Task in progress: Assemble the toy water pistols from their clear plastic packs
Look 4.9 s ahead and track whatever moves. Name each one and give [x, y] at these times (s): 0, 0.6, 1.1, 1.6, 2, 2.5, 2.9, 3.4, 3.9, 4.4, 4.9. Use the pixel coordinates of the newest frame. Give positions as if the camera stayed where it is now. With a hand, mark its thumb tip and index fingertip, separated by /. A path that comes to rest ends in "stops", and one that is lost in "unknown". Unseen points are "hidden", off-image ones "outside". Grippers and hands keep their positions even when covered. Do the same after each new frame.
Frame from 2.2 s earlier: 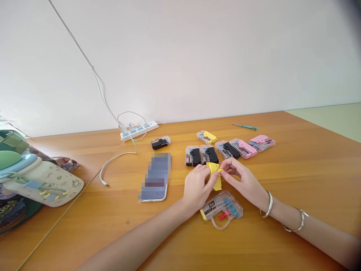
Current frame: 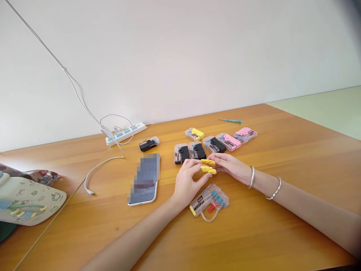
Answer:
yellow pistol grip: [208, 166] [206, 168] [212, 160] [223, 151] [222, 151] [210, 166] [210, 173] [210, 175] [210, 176] [210, 174] [216, 170]
clear water pistol body: [210, 202] [210, 202] [210, 202] [212, 204] [206, 189] [193, 173] [195, 173] [195, 175] [195, 176] [198, 177] [205, 172]
small round yellow cap: [213, 171] [211, 170] [217, 158] [224, 145] [223, 148] [205, 169] [205, 176] [205, 179] [205, 179] [206, 176] [211, 170]
left hand: [210, 174]/[211, 172] [208, 172]/[210, 170] [210, 175]/[212, 160] [222, 202]/[225, 196] [215, 182]/[215, 172] [196, 160]/[195, 157] [199, 161]/[196, 166] [200, 163]/[197, 166] [200, 163]/[198, 168] [196, 161]/[199, 166] [203, 167]/[202, 163]
right hand: [211, 157]/[209, 164] [208, 163]/[206, 166] [212, 155]/[210, 156] [222, 144]/[215, 147] [223, 141]/[219, 151] [206, 167]/[203, 165] [204, 173]/[202, 168] [204, 175]/[202, 171] [204, 176]/[202, 172] [204, 171]/[203, 171] [209, 163]/[207, 165]

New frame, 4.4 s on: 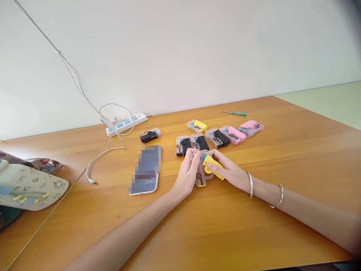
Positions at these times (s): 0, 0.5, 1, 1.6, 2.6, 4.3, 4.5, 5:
yellow pistol grip: [213, 166] [219, 163] [219, 166] [210, 164] [225, 157] [230, 126] [224, 116] hidden
clear water pistol body: [200, 169] [207, 164] [208, 163] [201, 159] [204, 164] [221, 122] [217, 114] hidden
small round yellow cap: [208, 169] [213, 162] [214, 164] [205, 160] [220, 158] [226, 122] [220, 114] hidden
left hand: [198, 153]/[202, 158] [205, 159]/[204, 156] [209, 165]/[208, 164] [199, 154]/[202, 155] [203, 153]/[211, 163] [206, 162]/[212, 162] [209, 167]/[216, 171] [212, 173]/[220, 179]
right hand: [207, 163]/[205, 163] [212, 155]/[210, 158] [217, 155]/[209, 152] [208, 168]/[201, 154] [221, 150]/[212, 152] [224, 127]/[223, 122] [219, 117]/[219, 110] unknown

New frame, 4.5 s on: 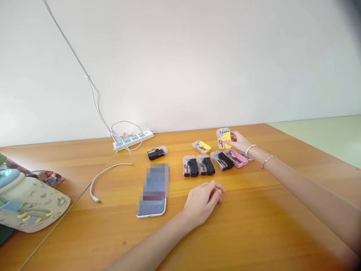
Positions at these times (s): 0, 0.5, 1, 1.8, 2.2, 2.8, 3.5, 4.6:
yellow pistol grip: [227, 139] hidden hidden hidden [213, 139] stops
clear water pistol body: [222, 137] hidden hidden [212, 143] stops
yellow pistol grip: [205, 146] [205, 146] [199, 144] [221, 155] [218, 169] [213, 191] [222, 190] [218, 183]
clear water pistol body: [199, 148] [199, 148] [195, 144] [217, 145] [214, 185] [205, 191] [208, 202] [212, 201]
small round yellow cap: hidden hidden hidden hidden hidden [210, 187] [223, 195] [224, 187]
left hand: [219, 190]/[225, 194] [221, 196]/[229, 202] [218, 197]/[227, 200] [212, 181]/[215, 179] [218, 187]/[216, 181] [204, 173]/[206, 172] [213, 180]/[216, 182] [211, 180]/[214, 177]

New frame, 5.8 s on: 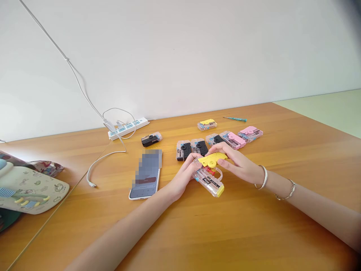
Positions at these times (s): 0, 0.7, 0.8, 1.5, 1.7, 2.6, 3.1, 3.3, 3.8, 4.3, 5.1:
yellow pistol grip: [213, 160] [214, 161] [214, 161] [216, 160] [218, 161] [219, 151] [223, 147] [217, 153] [211, 163] [205, 157] [200, 157]
clear water pistol body: [209, 181] [209, 180] [209, 180] [211, 180] [212, 178] [211, 182] [202, 188] [205, 194] [200, 194] stops
small round yellow cap: [212, 163] [214, 167] [214, 167] [217, 168] [218, 169] [223, 158] [225, 153] [220, 159] [212, 171] [208, 165] hidden
left hand: [202, 163]/[202, 162] [205, 165]/[202, 161] [206, 165]/[202, 160] [209, 168]/[205, 159] [210, 170]/[207, 161] [209, 170]/[207, 163] [204, 170]/[211, 171] [207, 176]/[214, 173] [207, 166]/[206, 172] [203, 164]/[206, 168] [200, 163]/[197, 175]
right hand: [217, 160]/[210, 153] [214, 167]/[212, 158] [214, 168]/[213, 158] [212, 166]/[207, 159] [212, 167]/[209, 159] [217, 154]/[214, 149] [222, 148]/[220, 148] [215, 155]/[215, 151] [211, 169]/[209, 156] [211, 168]/[210, 164] [209, 163]/[207, 166]

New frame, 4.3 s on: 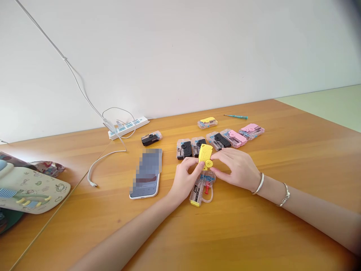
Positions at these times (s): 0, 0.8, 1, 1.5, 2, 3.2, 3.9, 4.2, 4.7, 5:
yellow pistol grip: [205, 156] [200, 156] [200, 156] [209, 156] [205, 173] [207, 175] [206, 175] [204, 165] [201, 162] [201, 162]
left hand: [204, 162]/[207, 167] [200, 162]/[198, 174] [200, 161]/[198, 173] [204, 166]/[210, 166] [208, 173]/[215, 167] [206, 170]/[208, 183] [205, 168]/[205, 182] [205, 166]/[213, 167] [203, 162]/[205, 165] [202, 161]/[202, 168]
right hand: [212, 166]/[211, 162] [209, 161]/[208, 164] [207, 158]/[207, 160] [216, 161]/[209, 159] [215, 170]/[207, 160] [216, 171]/[213, 168] [214, 161]/[215, 168] [218, 162]/[219, 165] [214, 166]/[206, 165] [214, 167]/[210, 169]

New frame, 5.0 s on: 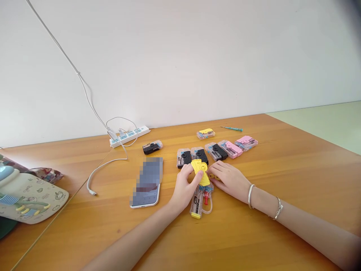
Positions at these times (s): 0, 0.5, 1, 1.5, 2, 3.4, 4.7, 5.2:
yellow pistol grip: [201, 171] [201, 173] [204, 176] [203, 174] [211, 175] [207, 176] [221, 163] [216, 172]
clear water pistol body: [200, 201] [200, 201] [200, 201] [200, 201] [200, 201] [200, 201] [206, 203] [198, 188]
small round yellow cap: hidden [212, 171] [210, 174] [208, 172] [216, 180] [213, 177] hidden hidden
left hand: [202, 170]/[202, 177] [203, 172]/[203, 174] [207, 175]/[206, 181] [204, 173]/[203, 179] [212, 182]/[208, 185] [210, 179]/[210, 180] [208, 180]/[210, 180] [201, 169]/[196, 165]
right hand: [213, 177]/[210, 178] [213, 171]/[215, 165] [211, 174]/[211, 172] [214, 169]/[213, 170] [218, 168]/[220, 173] [213, 172]/[209, 171] [220, 158]/[221, 156] [215, 164]/[207, 160]

